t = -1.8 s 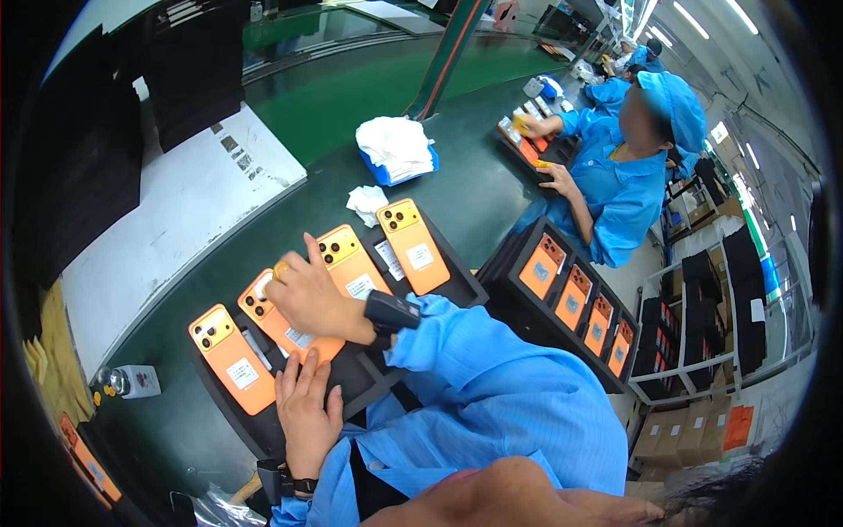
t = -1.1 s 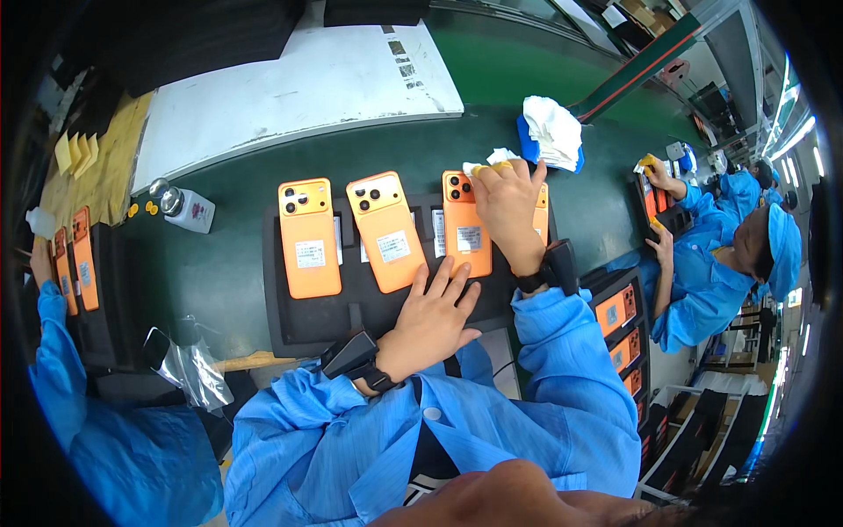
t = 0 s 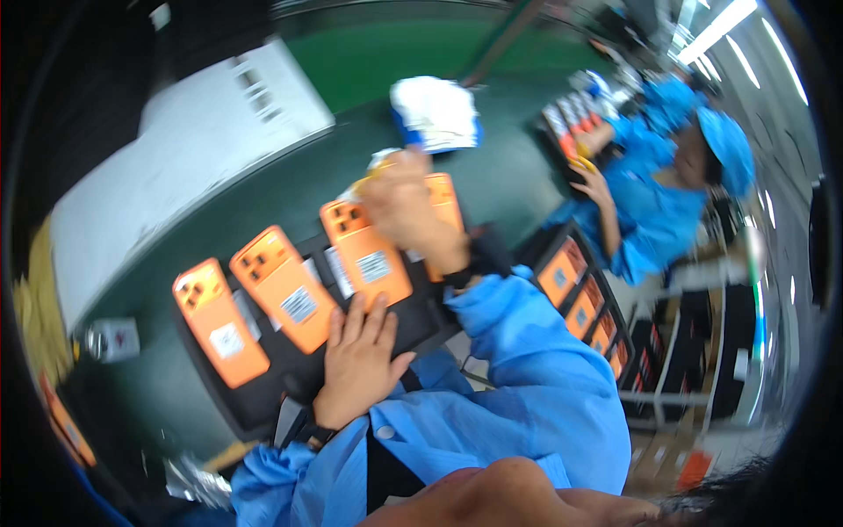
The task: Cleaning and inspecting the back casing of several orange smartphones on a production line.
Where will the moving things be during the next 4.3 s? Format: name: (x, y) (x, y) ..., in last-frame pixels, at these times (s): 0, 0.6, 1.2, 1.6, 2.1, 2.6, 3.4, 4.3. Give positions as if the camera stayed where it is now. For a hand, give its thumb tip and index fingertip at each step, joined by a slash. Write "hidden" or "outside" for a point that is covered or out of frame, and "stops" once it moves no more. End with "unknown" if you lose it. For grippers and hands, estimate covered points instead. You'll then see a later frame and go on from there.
small white wipe: (350, 192) (355, 199) (367, 196) (412, 175) (474, 193) (435, 203) (420, 204) (443, 184)
left hand: (409, 357)/(390, 318) (406, 356)/(391, 319) (402, 352)/(389, 317) (398, 346)/(386, 315) (450, 339)/(445, 289) (452, 337)/(452, 288) (454, 337)/(455, 288) unknown
right hand: (367, 206)/(368, 206) (360, 211)/(364, 209) (372, 208)/(375, 205) (409, 182)/(410, 181) (476, 198)/(479, 194) (442, 205)/(444, 206) (433, 204)/(432, 199) (453, 187)/(456, 184)

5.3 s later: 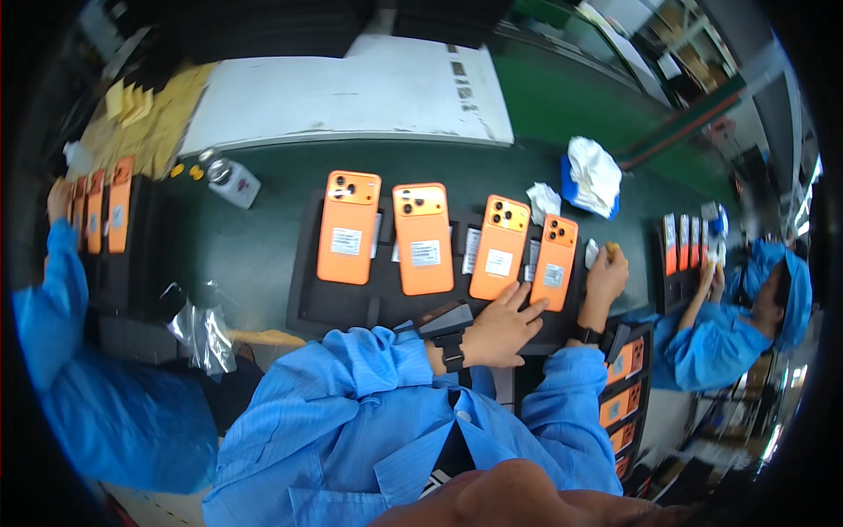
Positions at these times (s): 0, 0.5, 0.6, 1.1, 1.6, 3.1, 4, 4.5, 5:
black foam tray of orange phones: (448, 274) (443, 271) (439, 272) (429, 281) (418, 295) (429, 139) (581, 100) stops
left hand: (519, 360)/(539, 321) (325, 247)/(309, 226) (314, 248)/(296, 233) (313, 263)/(300, 253) (273, 283)/(257, 268) (288, 157)/(306, 153) (501, 127)/(498, 132) (436, 241)/(436, 227) (419, 233)/(421, 224)
right hand: (601, 250)/(607, 247) (576, 295)/(584, 294) (573, 296)/(583, 293) (583, 300)/(592, 295) (566, 303)/(574, 301) (484, 207)/(485, 200) (454, 210)/(451, 202) (463, 219)/(463, 213) (475, 199)/(472, 193)

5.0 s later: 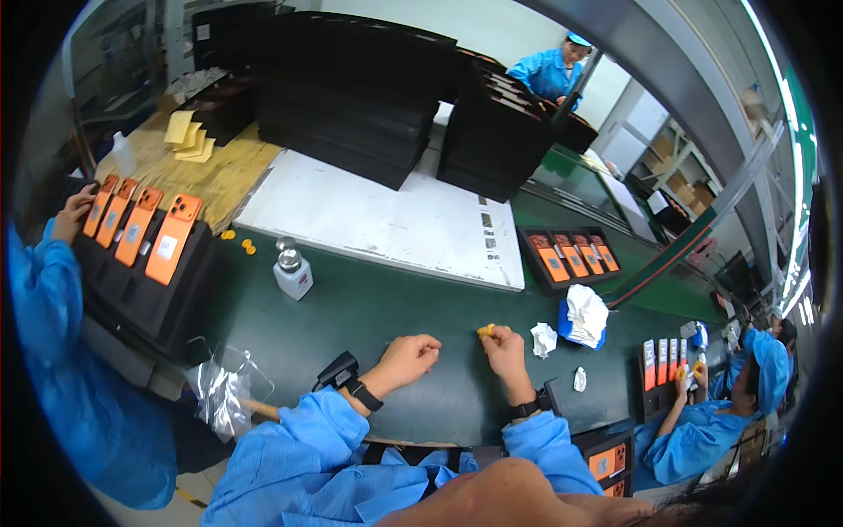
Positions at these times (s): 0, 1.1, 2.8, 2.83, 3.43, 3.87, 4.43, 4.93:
black foam tray of orange phones: (508, 94) (511, 97) (513, 388) (515, 391) (500, 415) (464, 406) (429, 371) (438, 378)
left hand: (440, 355)/(441, 349) (438, 362)/(444, 356) (429, 398)/(427, 395) (428, 407)/(420, 400) (419, 442)/(426, 421) (382, 440)/(375, 418) (354, 415)/(349, 399) (390, 391)/(386, 383)
right hand: (487, 333)/(485, 328) (519, 134)/(527, 115) (547, 470)/(556, 468) (548, 473)/(557, 471) (581, 472)/(587, 464) (551, 442)/(556, 424) (516, 401)/(531, 383) (526, 405)/(536, 387)

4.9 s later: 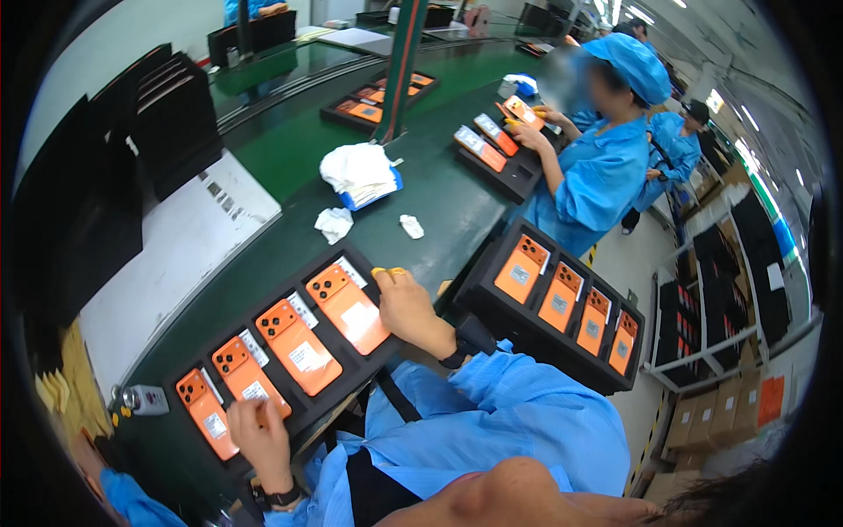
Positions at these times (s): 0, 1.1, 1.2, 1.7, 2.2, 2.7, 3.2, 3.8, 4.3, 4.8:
orange smartphone: (349, 308) (347, 301) (347, 302) (366, 286) (366, 279) (302, 328) (316, 341) stops
orange smartphone: (299, 347) (293, 341) (293, 343) (287, 336) (280, 347) (292, 336) (300, 344) stops
left hand: (271, 407)/(261, 406) (334, 362)/(291, 320) (334, 362)/(291, 320) (316, 360)/(266, 320) (288, 360)/(265, 341) (301, 345)/(278, 326) (307, 354)/(283, 328) (305, 364)/(284, 330) (305, 366)/(284, 334) (306, 371)/(281, 331)
right hand: (385, 295)/(376, 273) (348, 324)/(341, 291) (347, 324)/(341, 291) (364, 289)/(358, 262) (364, 270)/(376, 276) (297, 331)/(311, 331) (313, 337)/(311, 333) (315, 338)/(302, 326) stops

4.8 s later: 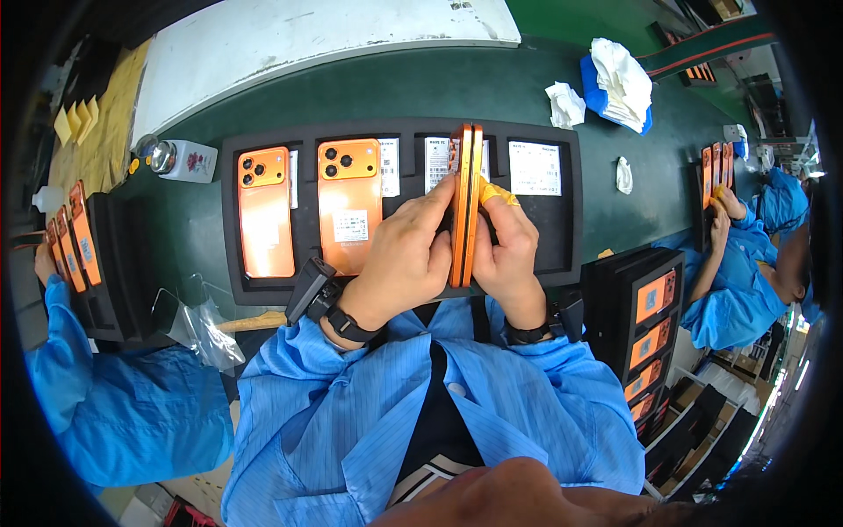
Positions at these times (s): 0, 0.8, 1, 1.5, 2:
orange smartphone: (472, 206) (469, 193) (484, 172) (483, 172) (469, 200)
orange smartphone: (461, 206) (456, 194) (469, 175) (468, 173) (457, 198)
left hand: (440, 237)/(450, 173) (437, 215)/(445, 156) (437, 224)/(447, 165) (435, 216)/(429, 147) (430, 224)/(427, 175)
right hand: (479, 213)/(474, 182) (475, 207)/(475, 171) (479, 213)/(486, 174) (488, 215)/(522, 157) (492, 252)/(512, 197)

